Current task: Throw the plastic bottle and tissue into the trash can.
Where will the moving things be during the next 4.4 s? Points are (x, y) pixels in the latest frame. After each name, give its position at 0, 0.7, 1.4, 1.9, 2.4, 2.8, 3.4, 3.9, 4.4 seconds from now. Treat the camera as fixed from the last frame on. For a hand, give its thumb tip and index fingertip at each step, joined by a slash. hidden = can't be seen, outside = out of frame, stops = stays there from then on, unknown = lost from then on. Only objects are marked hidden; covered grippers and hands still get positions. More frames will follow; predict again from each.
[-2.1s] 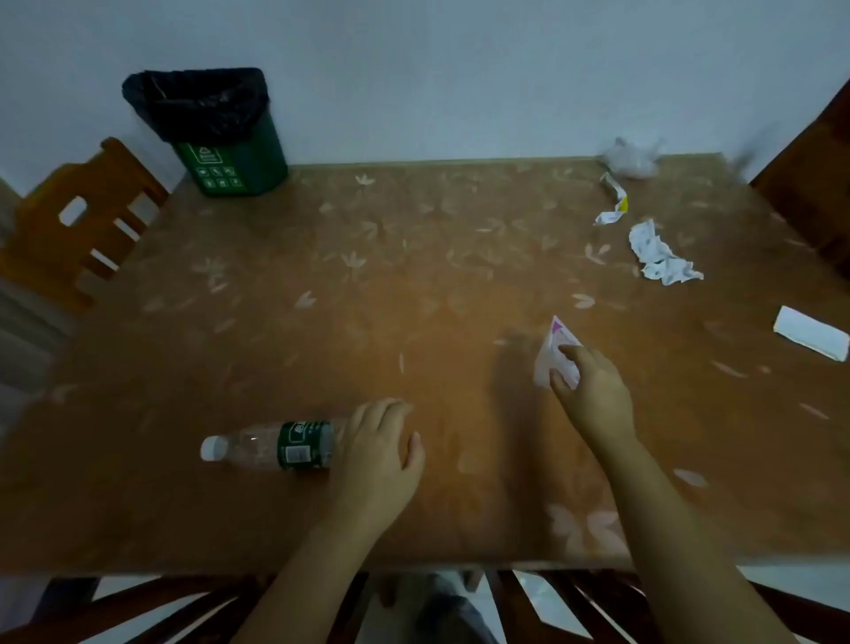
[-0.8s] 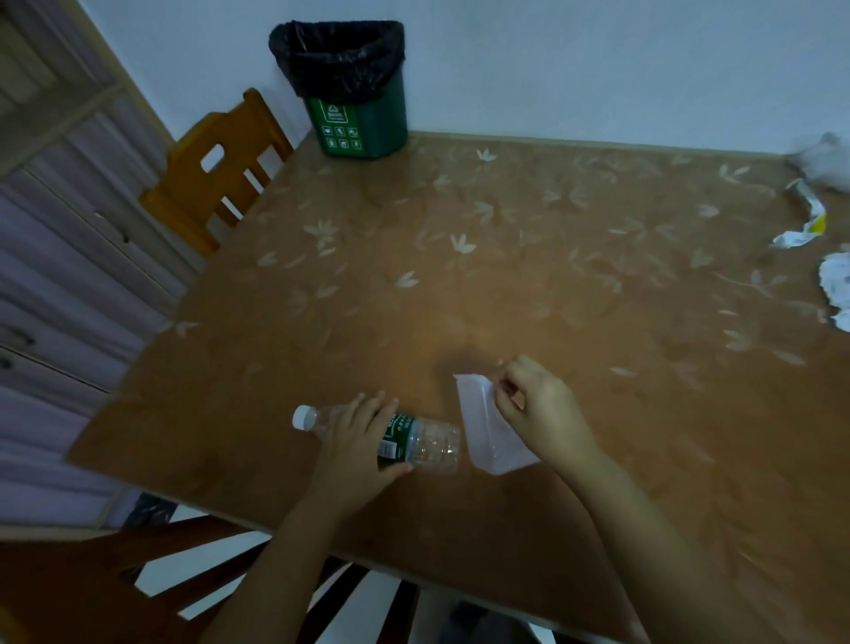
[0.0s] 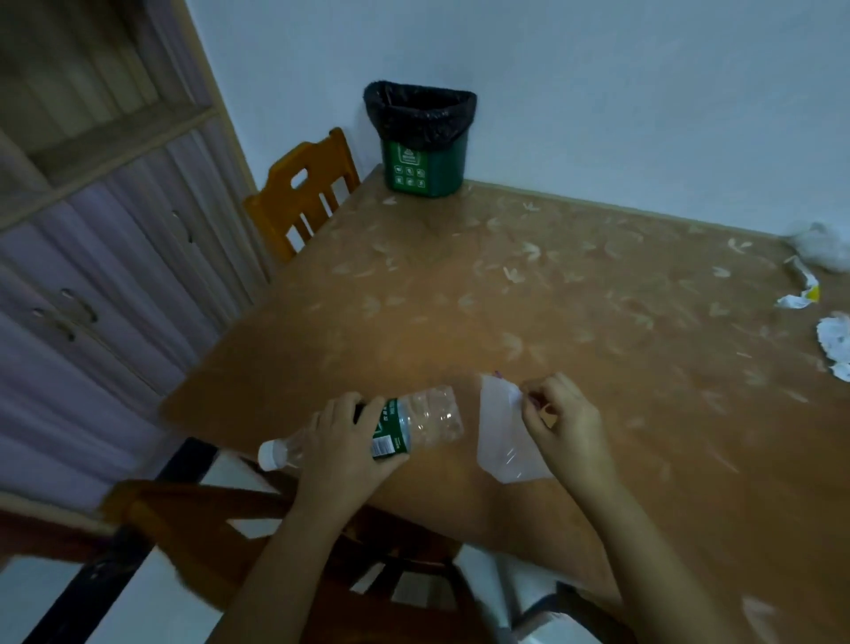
clear plastic bottle with green label: (372, 429) outside outside (50, 225) (177, 155) (253, 110) (310, 55) (330, 45) (358, 54)
white tissue wrapper with pink tab: (509, 432) outside (20, 302) (88, 218) (211, 156) (277, 113) (355, 52) (381, 44) hidden
left hand: (401, 472)/(377, 407) outside outside (54, 247)/(57, 208) (181, 175)/(186, 142) (254, 126)/(263, 99) (305, 61)/(326, 56) (326, 50)/(345, 44) (353, 61)/(371, 54)
right hand: (529, 403)/(529, 405) outside (39, 273)/(35, 272) (107, 205)/(97, 198) (228, 148)/(221, 139) (292, 102)/(290, 98) (364, 41)/(363, 35) (392, 32)/(390, 25) (408, 75)/(415, 74)

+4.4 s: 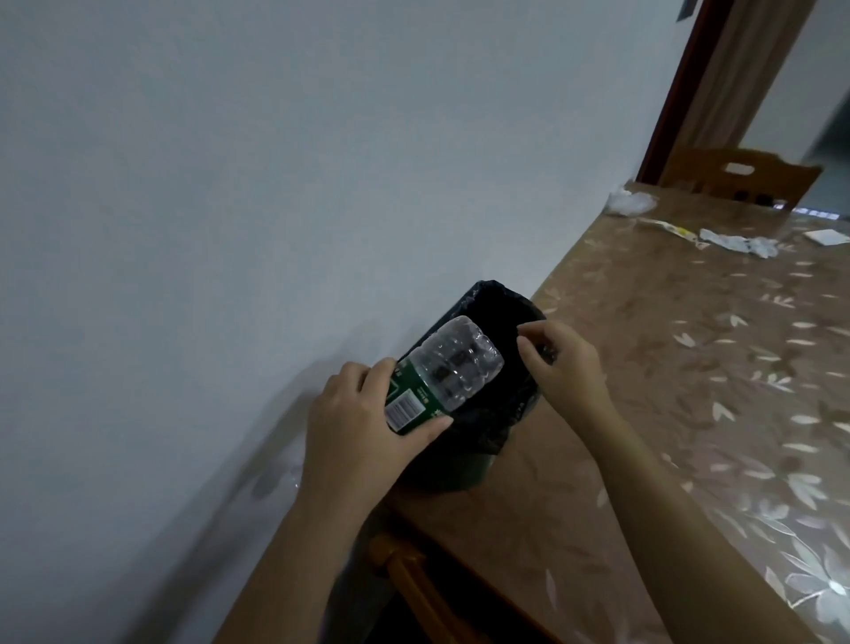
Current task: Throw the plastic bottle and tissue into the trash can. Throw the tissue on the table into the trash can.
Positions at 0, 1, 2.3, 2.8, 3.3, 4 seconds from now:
left hand: (452, 418)/(391, 371) (509, 357)/(471, 319) outside unknown
right hand: (519, 337)/(516, 327) (600, 415)/(605, 390) outside unknown

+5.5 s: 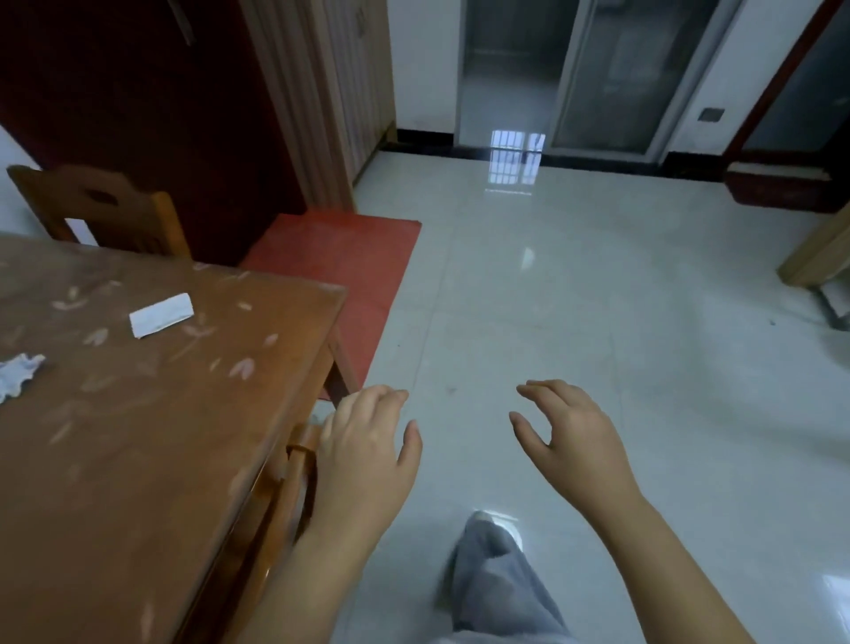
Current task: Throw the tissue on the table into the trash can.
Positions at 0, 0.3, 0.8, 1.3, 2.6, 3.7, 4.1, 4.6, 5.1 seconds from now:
folded white tissue: (162, 315) (162, 315) (162, 315) (162, 315) (218, 284) (208, 131) (96, 156) outside outside
left hand: (407, 424)/(401, 400) (396, 268)/(386, 266) (271, 235)/(265, 245) (176, 282)/(165, 290) (193, 305)/(172, 307) (196, 145)/(185, 162) (95, 180)/(83, 199) (53, 225)/(49, 249) (16, 318)/(14, 337)
right hand: (518, 417)/(523, 398) (471, 274)/(472, 265) (318, 209)/(321, 215) (212, 254)/(200, 252) (218, 282)/(214, 278) (206, 131)/(204, 121) (95, 155)/(89, 146) outside outside

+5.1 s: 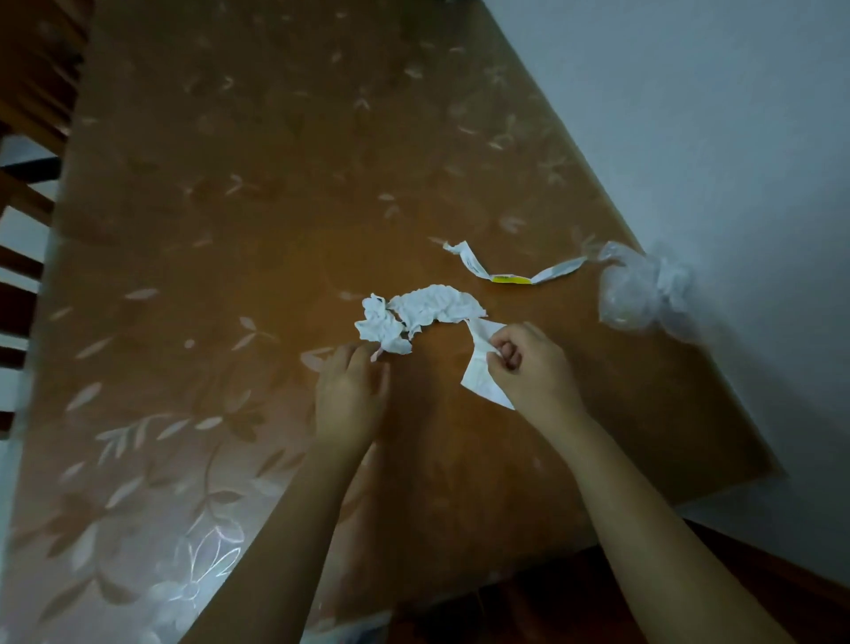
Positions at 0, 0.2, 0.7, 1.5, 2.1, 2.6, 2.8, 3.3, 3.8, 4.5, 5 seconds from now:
folded white tissue: (485, 363) (472, 344) (463, 383) outside outside outside outside outside outside outside outside
crumpled white tissue: (381, 325) (386, 325) (391, 381) outside outside outside outside outside outside outside outside
left hand: (381, 365)/(374, 351) (387, 338)/(379, 327) (396, 400)/(396, 387) outside outside outside outside outside outside outside outside
right hand: (492, 353)/(493, 352) (481, 337)/(481, 335) (469, 377)/(472, 377) (328, 580)/(316, 606) outside outside outside outside outside outside outside

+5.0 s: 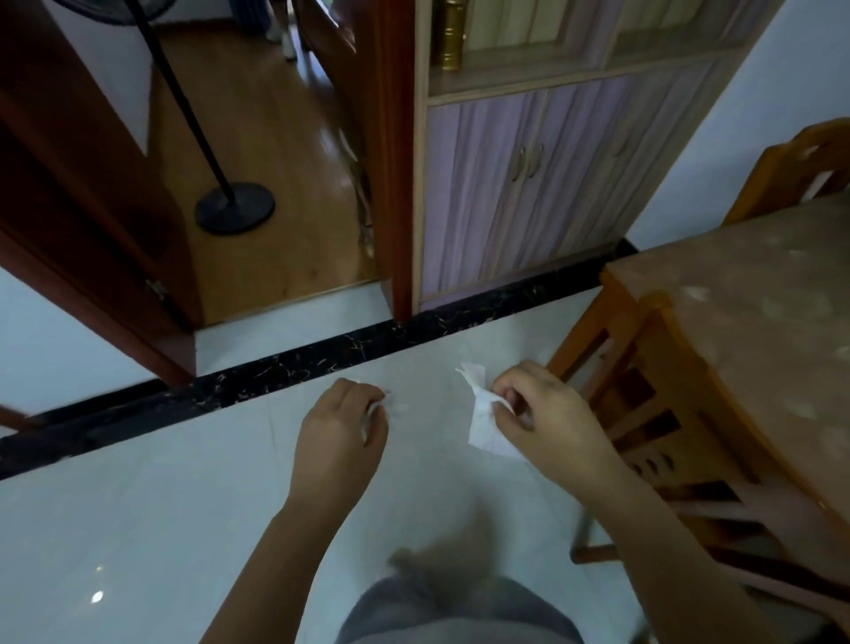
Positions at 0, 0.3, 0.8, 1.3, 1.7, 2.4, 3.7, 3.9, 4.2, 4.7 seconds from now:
folded white tissue: (489, 414) (492, 296) (550, 156) (610, 110) (686, 113) (823, 82) hidden hidden hidden hidden
crumpled white tissue: (376, 413) (412, 283) (500, 137) (576, 82) (660, 80) (805, 52) outside outside outside outside
left hand: (377, 409)/(379, 403) (409, 282)/(410, 281) (497, 128)/(497, 137) (575, 72)/(573, 84) (659, 73)/(653, 83) (807, 43)/(799, 55) outside outside outside outside
right hand: (493, 402)/(502, 404) (494, 291)/(499, 291) (556, 161)/(561, 146) (614, 111)/(618, 105) (693, 113)/(696, 108) (834, 82)/(838, 78) outside outside outside outside

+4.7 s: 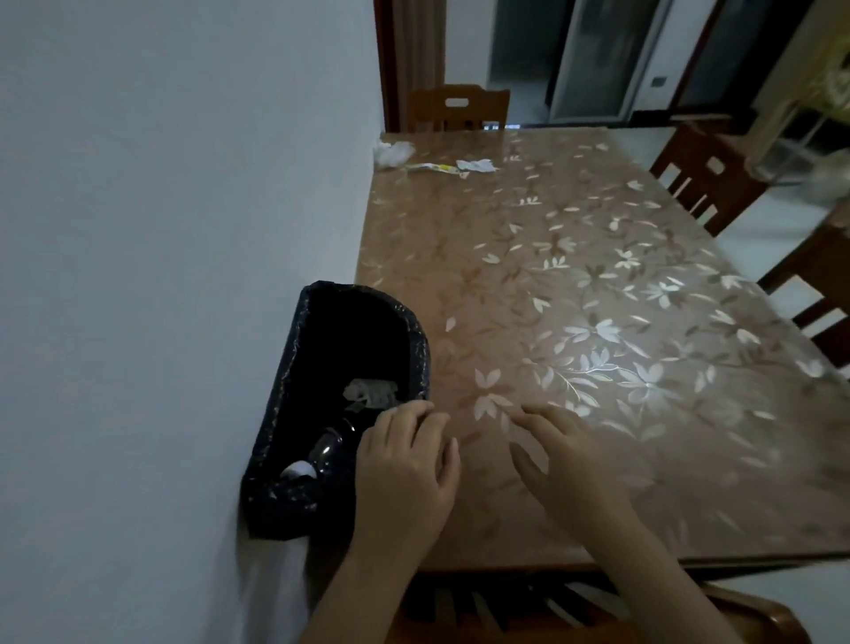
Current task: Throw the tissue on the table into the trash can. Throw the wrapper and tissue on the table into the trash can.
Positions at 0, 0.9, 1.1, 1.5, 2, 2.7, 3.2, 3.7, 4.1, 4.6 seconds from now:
left hand: (448, 440)/(441, 421) outside outside outside outside outside outside (835, 91)/(818, 96) (754, 73)/(739, 82) (665, 60)/(654, 68)
right hand: (515, 451)/(513, 420) outside outside outside outside outside outside outside/(849, 90) (768, 72)/(759, 72) (670, 62)/(663, 62)

